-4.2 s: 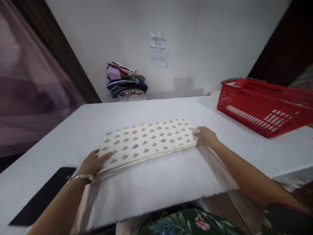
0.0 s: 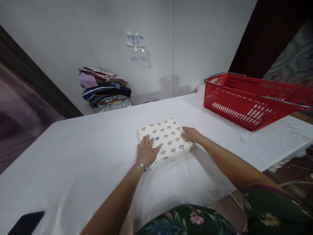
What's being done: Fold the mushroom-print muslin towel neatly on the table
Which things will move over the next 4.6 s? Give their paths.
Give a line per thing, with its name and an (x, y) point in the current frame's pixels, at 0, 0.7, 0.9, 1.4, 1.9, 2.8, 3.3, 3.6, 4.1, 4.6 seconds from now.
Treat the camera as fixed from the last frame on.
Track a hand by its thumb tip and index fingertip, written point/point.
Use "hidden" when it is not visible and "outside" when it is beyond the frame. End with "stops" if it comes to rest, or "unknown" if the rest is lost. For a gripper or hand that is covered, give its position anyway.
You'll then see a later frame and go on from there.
mushroom-print muslin towel: (165, 140) (165, 141) (156, 147) (152, 154) (152, 156) (151, 154) (134, 155) (136, 155) (133, 153) (133, 154)
left hand: (159, 146)/(154, 139) (147, 137)/(140, 137) (136, 139)/(131, 136) (131, 133)/(132, 131) (138, 133)/(135, 139) (132, 153)/(127, 155) (116, 146)/(111, 147) (132, 152)/(129, 147) (151, 164)/(151, 154) (158, 171)/(154, 155)
right hand: (182, 135)/(181, 129) (178, 135)/(179, 135) (173, 146)/(173, 144) (166, 128)/(167, 130) (167, 132)/(168, 131) (172, 148)/(176, 151) (157, 170)/(160, 173) (168, 145)/(166, 142) (163, 140)/(161, 139) (163, 139)/(161, 135)

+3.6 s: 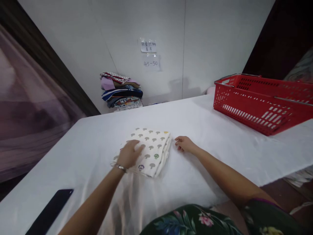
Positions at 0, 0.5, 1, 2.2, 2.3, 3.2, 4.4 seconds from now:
left hand: (143, 147)/(140, 143) (160, 159)/(160, 151) (166, 166)/(163, 152) (163, 166)/(157, 157) (151, 166)/(147, 158) (114, 165)/(115, 155) (150, 180)/(156, 161)
right hand: (176, 144)/(174, 141) (172, 139)/(169, 138) (171, 137)/(169, 134) (170, 136)/(169, 133) (170, 137)/(169, 133) (166, 136)/(166, 135) (169, 132)/(167, 131)

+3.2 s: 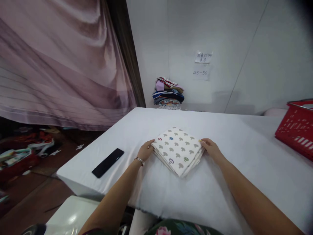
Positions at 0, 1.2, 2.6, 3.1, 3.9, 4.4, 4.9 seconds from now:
left hand: (152, 147)/(154, 140) (178, 174)/(187, 160) (184, 159)/(184, 153) (180, 151)/(181, 148) stops
right hand: (201, 142)/(200, 142) (205, 140)/(202, 138) (207, 147)/(204, 146) (207, 147)/(204, 146) (204, 147)/(201, 144) (205, 148)/(202, 147) (202, 146)/(199, 144)

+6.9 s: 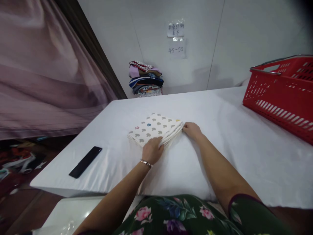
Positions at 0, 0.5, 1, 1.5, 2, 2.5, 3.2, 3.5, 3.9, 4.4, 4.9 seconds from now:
mushroom-print muslin towel: (156, 129) (155, 130) (155, 131) (155, 131) (155, 132) (155, 133) (156, 135) (156, 135) (157, 137) (154, 137) (134, 106)
left hand: (161, 145)/(162, 138) (158, 142)/(161, 136) (159, 143)/(162, 137) (164, 150)/(165, 141) (164, 152)/(165, 142) (159, 154)/(160, 146) (145, 138)/(141, 130) (144, 139)/(140, 131) (137, 130)/(135, 129) (136, 132)/(136, 133) unknown
right hand: (184, 128)/(184, 129) (169, 147)/(166, 149) (169, 150)/(168, 154) (174, 148)/(174, 152) (182, 121)/(181, 123) (179, 123)/(179, 125) (153, 142)/(155, 130) (158, 144)/(161, 134) (170, 125)/(174, 121) (165, 123)/(166, 122) (153, 112)/(152, 113)

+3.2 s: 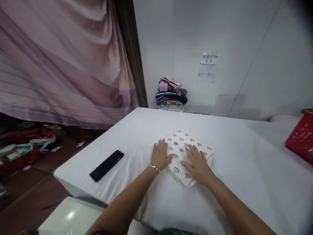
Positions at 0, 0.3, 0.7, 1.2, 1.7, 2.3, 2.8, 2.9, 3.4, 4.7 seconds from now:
mushroom-print muslin towel: (185, 155) (185, 155) (182, 157) (181, 157) (174, 121) (171, 154) stops
left hand: (173, 155)/(169, 145) (170, 155)/(165, 145) (163, 144)/(160, 141) (163, 146)/(161, 146) unknown
right hand: (184, 163)/(185, 150) (186, 167)/(188, 155) (199, 148)/(201, 143) (199, 145)/(196, 143) (196, 133)/(193, 133) (195, 180)/(185, 173) (195, 192)/(188, 176) (195, 192)/(188, 176) (172, 159)/(178, 148) (191, 139)/(191, 136)

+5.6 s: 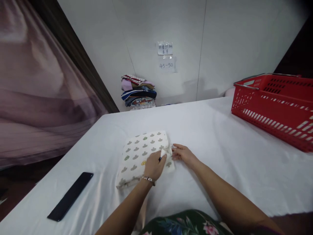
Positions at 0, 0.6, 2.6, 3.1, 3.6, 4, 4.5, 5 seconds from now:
left hand: (165, 155)/(165, 159) (167, 148)/(165, 154) unknown
right hand: (173, 149)/(171, 145) (170, 154)/(167, 151) (175, 153)/(172, 150) (172, 148)/(172, 143) (168, 150)/(169, 142) (163, 143)/(167, 134) (162, 139)/(168, 132) (161, 135)/(164, 131)

